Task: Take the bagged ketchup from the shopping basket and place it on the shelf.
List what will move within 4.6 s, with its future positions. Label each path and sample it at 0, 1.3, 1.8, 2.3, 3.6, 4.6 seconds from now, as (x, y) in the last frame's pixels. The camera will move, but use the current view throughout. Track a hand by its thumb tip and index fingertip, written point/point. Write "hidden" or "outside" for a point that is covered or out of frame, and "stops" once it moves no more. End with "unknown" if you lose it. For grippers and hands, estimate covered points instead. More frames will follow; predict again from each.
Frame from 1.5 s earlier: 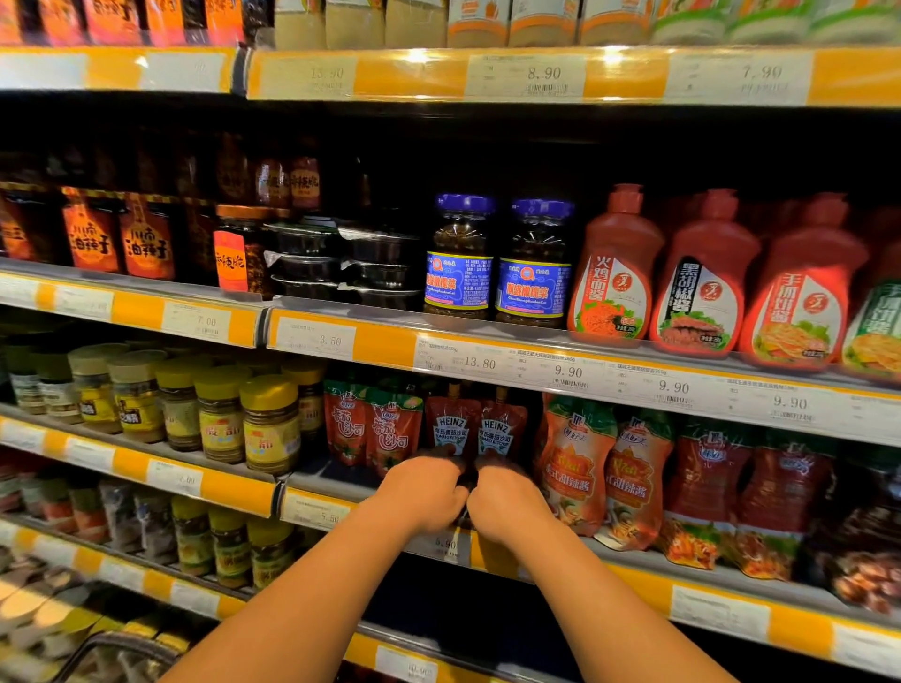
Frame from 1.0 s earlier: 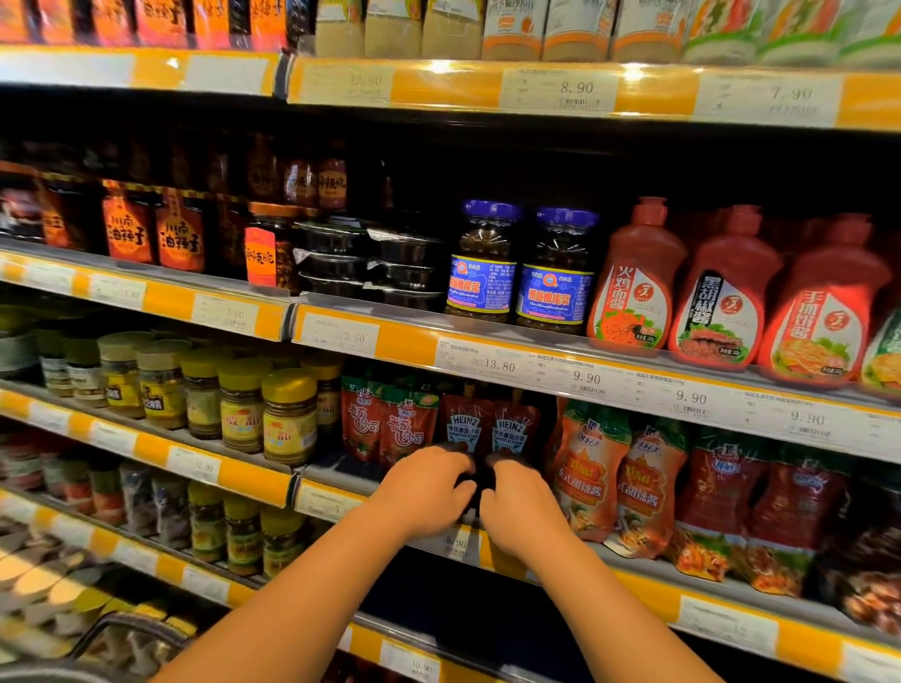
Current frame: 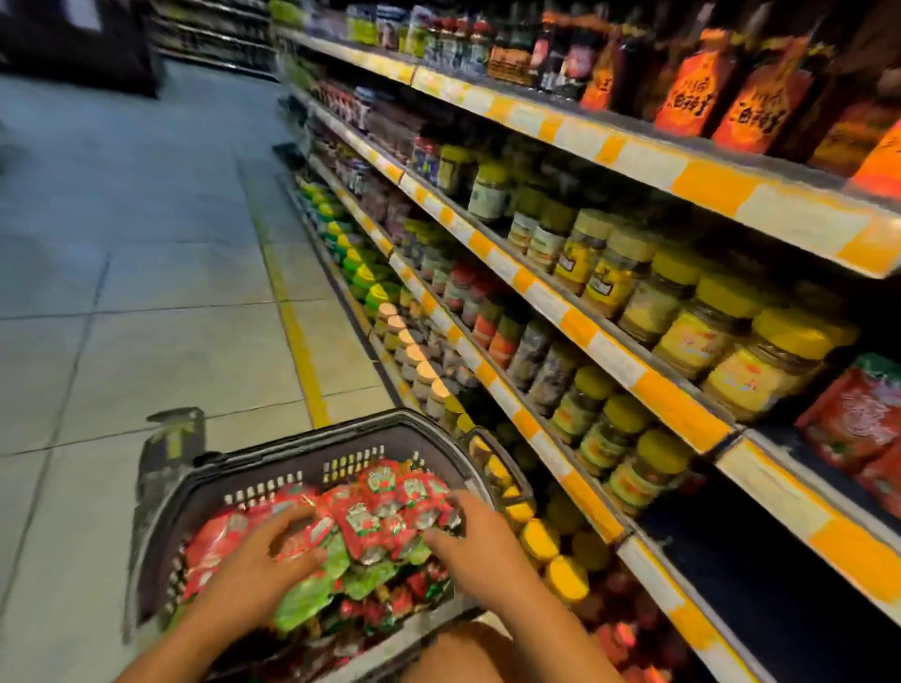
small red Heinz ketchup pouch: (359, 522) (358, 524) (349, 533) (350, 483) outside outside
small red Heinz ketchup pouch: (421, 497) (414, 492) (416, 496) (445, 469) outside outside
left hand: (331, 567)/(320, 529) (367, 532)/(342, 534) (351, 544)/(334, 551) (343, 510)/(326, 497) outside outside
right hand: (424, 523)/(444, 482) (411, 511)/(433, 497) (421, 507)/(427, 515) (446, 509)/(446, 503) outside outside

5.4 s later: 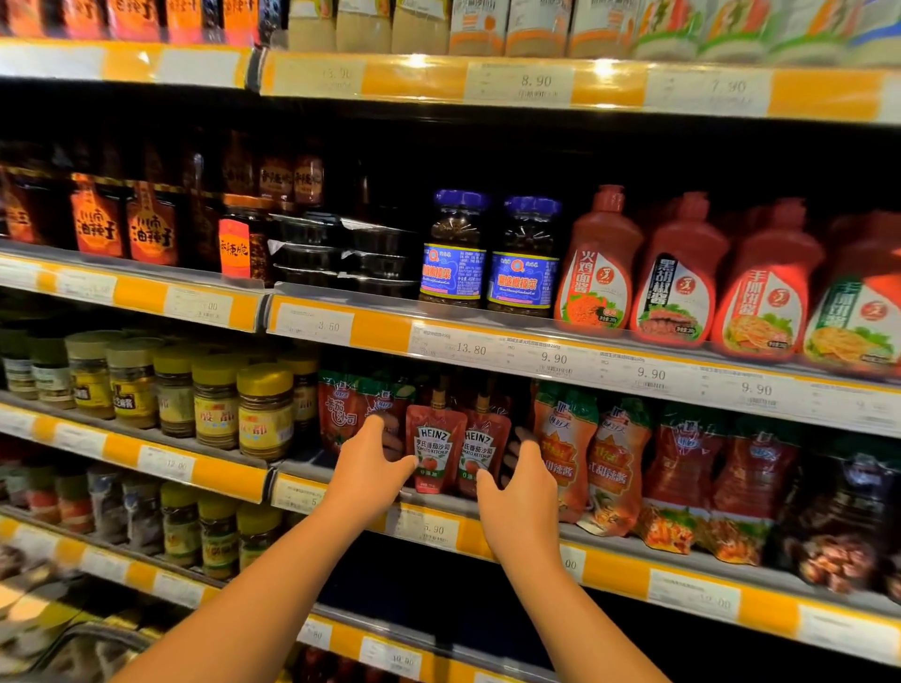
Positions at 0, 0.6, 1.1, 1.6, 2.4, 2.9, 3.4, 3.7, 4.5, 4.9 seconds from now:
small red Heinz ketchup pouch: (434, 446) (435, 445) (441, 428) (444, 418) (452, 415) stops
small red Heinz ketchup pouch: (480, 449) (480, 448) (485, 433) (486, 423) (496, 418) stops
left hand: (416, 453)/(394, 440) (434, 480)/(437, 484) (450, 472)/(444, 476) (451, 460)/(452, 452) (448, 465)/(444, 448) (160, 650)/(162, 596) outside outside outside outside
right hand: (485, 466)/(504, 453) (463, 493)/(460, 485) (462, 476)/(467, 487) (469, 471)/(469, 449) (465, 476)/(465, 453) (254, 598)/(263, 538) outside outside outside outside

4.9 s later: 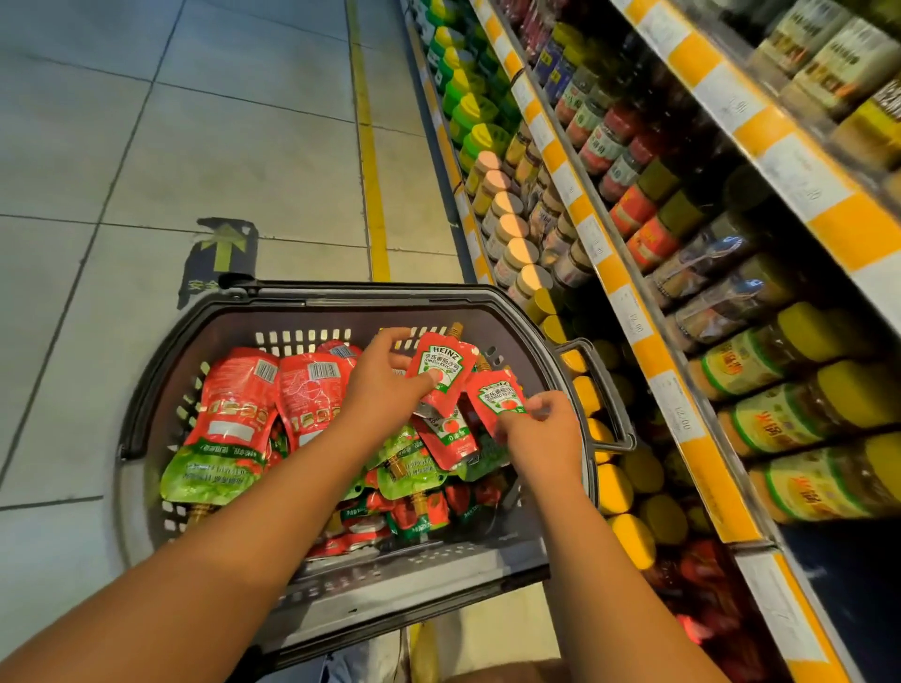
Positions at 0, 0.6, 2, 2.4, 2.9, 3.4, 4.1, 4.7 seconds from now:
small red Heinz ketchup pouch: (441, 372) (485, 438) hidden hidden outside hidden outside outside
small red Heinz ketchup pouch: (497, 400) (602, 422) hidden hidden hidden hidden hidden hidden
left hand: (438, 373)/(412, 332) (473, 468)/(445, 378) outside outside outside unknown
right hand: (500, 425)/(524, 414) (572, 485)/(611, 430) unknown

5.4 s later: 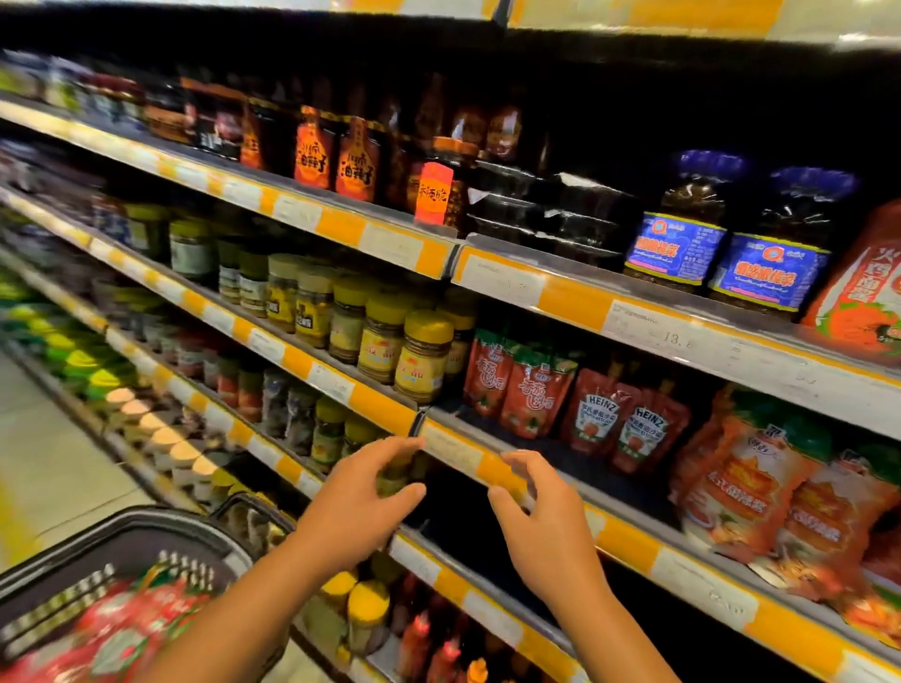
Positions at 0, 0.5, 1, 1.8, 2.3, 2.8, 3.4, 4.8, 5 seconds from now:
small red Heinz ketchup pouch: hidden hidden (87, 662) (102, 671) (104, 668) (120, 643) (204, 554) (612, 440) (613, 441)
large red ketchup pouch with green top: hidden outside outside outside outside outside outside (479, 529) (486, 535)
left hand: (424, 481)/(425, 436) (87, 654)/(85, 620) outside outside outside outside outside (415, 472)/(428, 483) (425, 478)/(443, 489)
right hand: (490, 480)/(496, 450) (207, 585)/(231, 533) (79, 664)/(121, 619) outside/(119, 681) outside/(144, 657) (125, 682)/(152, 649) (194, 619)/(202, 555) (615, 464)/(628, 465) (617, 460)/(633, 458)

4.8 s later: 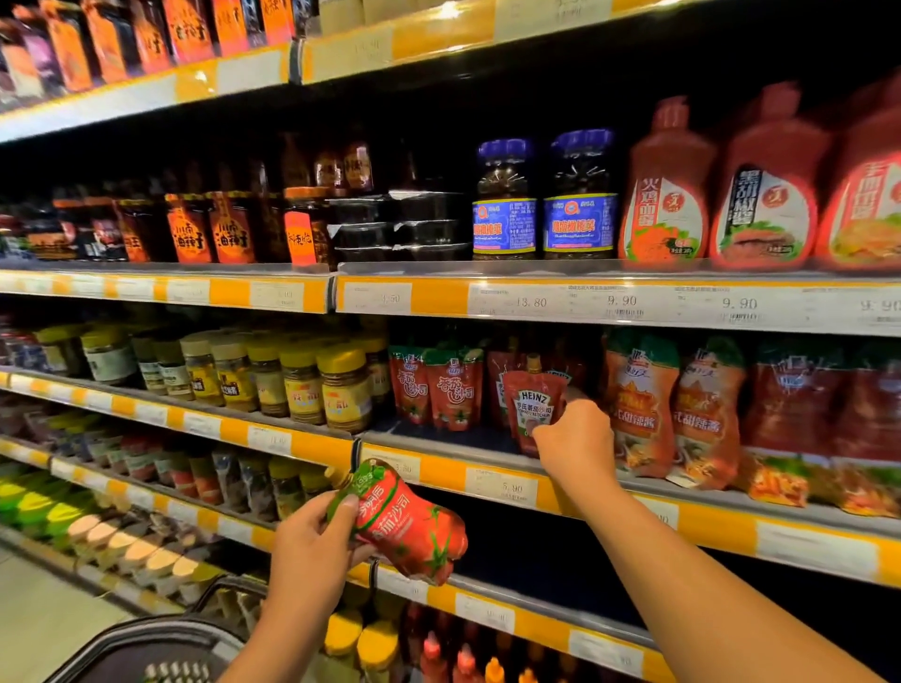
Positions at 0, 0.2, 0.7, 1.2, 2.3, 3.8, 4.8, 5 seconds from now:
large red ketchup pouch with green top: (404, 522) (414, 526) (422, 541) (455, 598) outside outside (733, 615) outside
large red ketchup pouch with green top: hidden hidden hidden hidden outside outside (537, 587) (708, 629)
left hand: (351, 492)/(365, 498) (365, 495)/(382, 500) (376, 503)/(394, 510) (416, 540)/(432, 546) outside outside (487, 493)/(501, 506) (661, 519)/(669, 548)
right hand: (540, 428)/(552, 424) (542, 423)/(557, 417) (539, 458)/(545, 419) (452, 632)/(461, 569) outside outside (717, 633)/(712, 581) outside

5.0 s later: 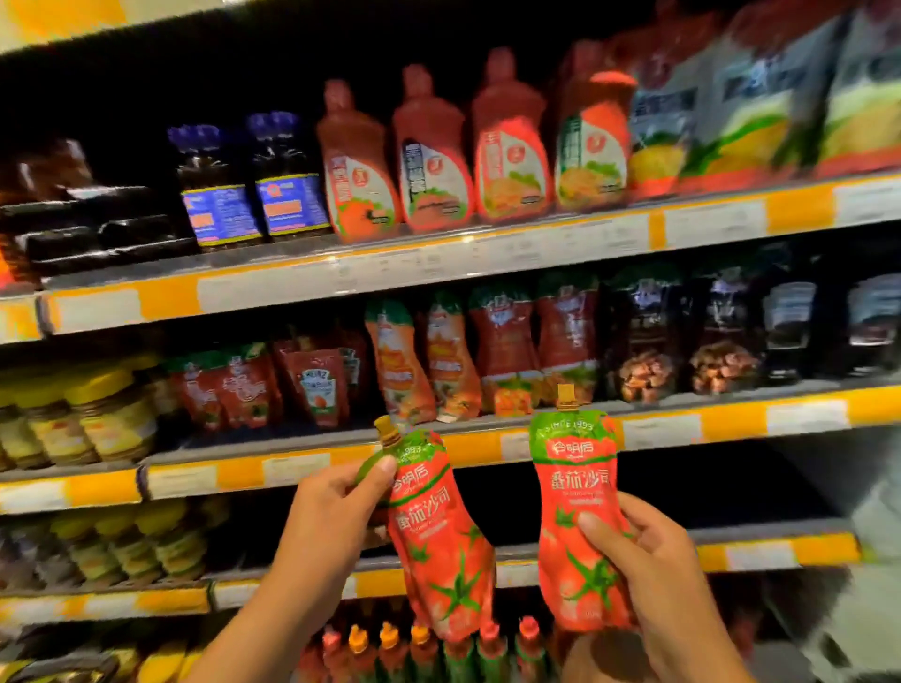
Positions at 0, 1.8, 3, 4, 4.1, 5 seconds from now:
large red ketchup pouch with green top: (580, 517) (748, 464) (707, 413) hidden hidden hidden
large red ketchup pouch with green top: (436, 532) (642, 469) (635, 455) (735, 442) stops
left hand: (391, 456)/(411, 477) (644, 478)/(637, 468) (642, 495)/(639, 478) (732, 476)/(726, 461) (736, 468)/(728, 455) (722, 468)/(695, 449)
right hand: (576, 524)/(574, 500) (744, 503)/(756, 469) (706, 422)/(724, 404) (711, 561)/(717, 526) stops

